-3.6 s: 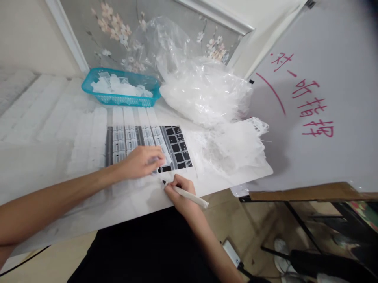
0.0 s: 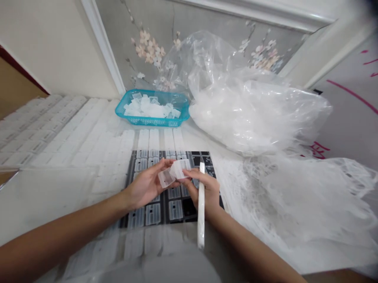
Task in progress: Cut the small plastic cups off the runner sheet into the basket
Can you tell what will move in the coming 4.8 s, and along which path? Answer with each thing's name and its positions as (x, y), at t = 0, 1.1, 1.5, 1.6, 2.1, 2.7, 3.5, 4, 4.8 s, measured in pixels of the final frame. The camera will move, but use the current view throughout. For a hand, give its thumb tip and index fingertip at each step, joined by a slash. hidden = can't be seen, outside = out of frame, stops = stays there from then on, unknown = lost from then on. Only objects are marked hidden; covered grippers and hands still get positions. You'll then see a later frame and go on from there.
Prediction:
white craft knife: (201, 201) (208, 198) (206, 197) (204, 194) (199, 191) (197, 195) (202, 196) (209, 200) (221, 186)
small clear plastic cup: (166, 178) (165, 148) hidden hidden hidden hidden hidden hidden hidden
small clear plastic cup: (181, 169) (188, 161) (185, 164) (185, 165) (184, 164) (182, 167) (182, 167) (184, 171) (191, 167)
left hand: (166, 160)/(175, 162) (168, 148)/(166, 133) (175, 140)/(176, 124) (179, 163)/(187, 155) (172, 174)/(184, 168) (174, 177)/(182, 175) (171, 151)/(170, 156) (173, 154)/(170, 159) (177, 172)/(179, 163)
right hand: (182, 178)/(180, 172) (184, 171)/(183, 171) (183, 175)/(185, 171) (183, 175)/(184, 170) (182, 175)/(182, 169) (186, 173)/(182, 176) (190, 173)/(186, 175) (193, 173)/(189, 175) (202, 163)/(196, 166)

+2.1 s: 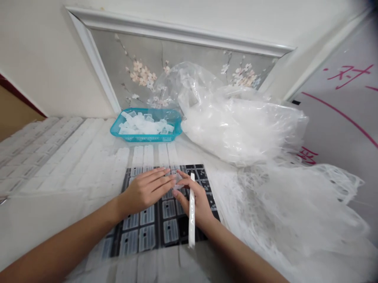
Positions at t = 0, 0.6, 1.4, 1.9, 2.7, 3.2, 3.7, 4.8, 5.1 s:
white craft knife: (192, 208) (190, 213) (195, 214) (201, 219) (213, 202) (202, 192) (204, 191) outside outside
small clear plastic cup: (177, 181) (175, 184) (174, 185) (176, 189) (183, 184) (155, 149) hidden hidden hidden
left hand: (165, 192)/(177, 185) (168, 195)/(176, 193) (163, 169)/(162, 174) (166, 171)/(163, 176) (170, 190)/(172, 180) (152, 151)/(151, 149) unknown
right hand: (175, 192)/(175, 186) (178, 191)/(174, 194) (182, 190)/(178, 192) (185, 190)/(181, 193) (193, 179)/(188, 182) (188, 173)/(183, 172) (192, 172)/(184, 171) (187, 257)/(189, 270) (187, 257)/(188, 268)

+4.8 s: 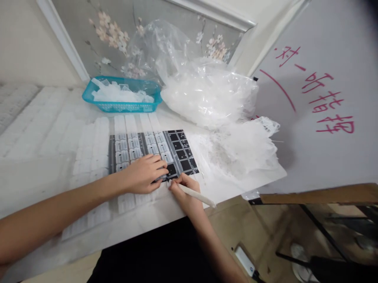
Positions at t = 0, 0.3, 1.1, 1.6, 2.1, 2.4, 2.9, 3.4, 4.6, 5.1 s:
white craft knife: (194, 193) (194, 193) (190, 193) (204, 182) (176, 154) (175, 155) (175, 155) (173, 160) (176, 161) (177, 161)
small clear plastic cup: hidden hidden (138, 137) (154, 147) (152, 139) (157, 141) (155, 142) (154, 144) (156, 142) hidden
left hand: (162, 179)/(167, 175) (163, 179)/(167, 174) (135, 131)/(138, 134) (149, 143)/(158, 138) (152, 142)/(154, 131) (153, 145)/(156, 142) (153, 147)/(156, 145) (151, 145)/(154, 144) (151, 149)/(155, 149) (150, 148)/(155, 145)
right hand: (173, 182)/(174, 189) (173, 182)/(174, 188) (172, 183)/(176, 189) (182, 161)/(177, 160) (157, 141)/(157, 143) (158, 141)/(156, 146) (158, 143)/(158, 149) stops

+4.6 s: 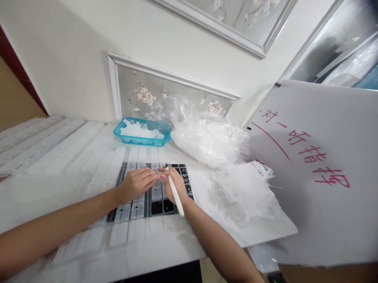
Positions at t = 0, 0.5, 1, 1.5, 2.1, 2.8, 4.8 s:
white craft knife: (175, 193) (176, 193) (178, 187) (172, 193) (181, 190) (188, 179) hidden
left hand: (156, 179)/(159, 179) (156, 178)/(160, 176) (156, 178)/(157, 178) (153, 175)/(156, 174) (150, 165)/(152, 167) (153, 164)/(153, 169) (157, 168)/(156, 171)
right hand: (163, 175)/(160, 178) (162, 175)/(159, 178) (162, 175)/(160, 180) (161, 176)/(157, 179) (168, 172)/(164, 174) (172, 168)/(169, 175) unknown

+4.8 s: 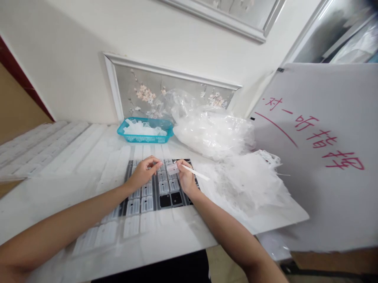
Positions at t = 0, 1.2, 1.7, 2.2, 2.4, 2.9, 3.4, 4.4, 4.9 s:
white craft knife: hidden (189, 175) (195, 168) (201, 165) (208, 181) (196, 191) (195, 191) (200, 189) (194, 191)
small clear plastic cup: (174, 185) (174, 185) (174, 185) (174, 185) (174, 185) hidden hidden (166, 184) (166, 188)
left hand: (163, 163)/(162, 166) (166, 170)/(166, 172) (129, 125)/(127, 126) (131, 135)/(127, 131) (148, 138)/(147, 133) (178, 192)/(188, 186) (178, 191)/(183, 192) (167, 189)/(170, 185) (165, 194)/(170, 187)

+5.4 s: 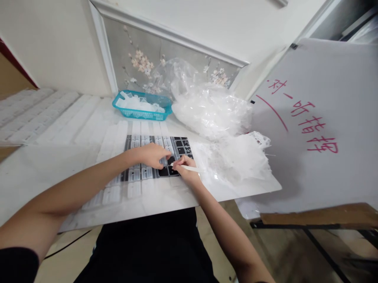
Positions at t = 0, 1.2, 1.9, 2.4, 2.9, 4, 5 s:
white craft knife: (187, 167) (185, 176) (173, 155) (172, 155) (173, 154) (171, 154) (177, 153)
small clear plastic cup: (164, 161) (146, 119) (155, 145) (159, 143) (161, 144) (160, 148) (159, 142)
left hand: (162, 166)/(167, 161) (145, 115)/(141, 121) (155, 144)/(157, 144) (156, 139)/(158, 137) (161, 146)/(165, 146) (160, 149)/(161, 151) (155, 137)/(155, 138)
right hand: (174, 165)/(180, 166) (173, 169)/(177, 173) (162, 149)/(158, 146) (162, 147)/(159, 147) (163, 145)/(160, 147) (162, 146)/(159, 149) (163, 143)/(165, 146)

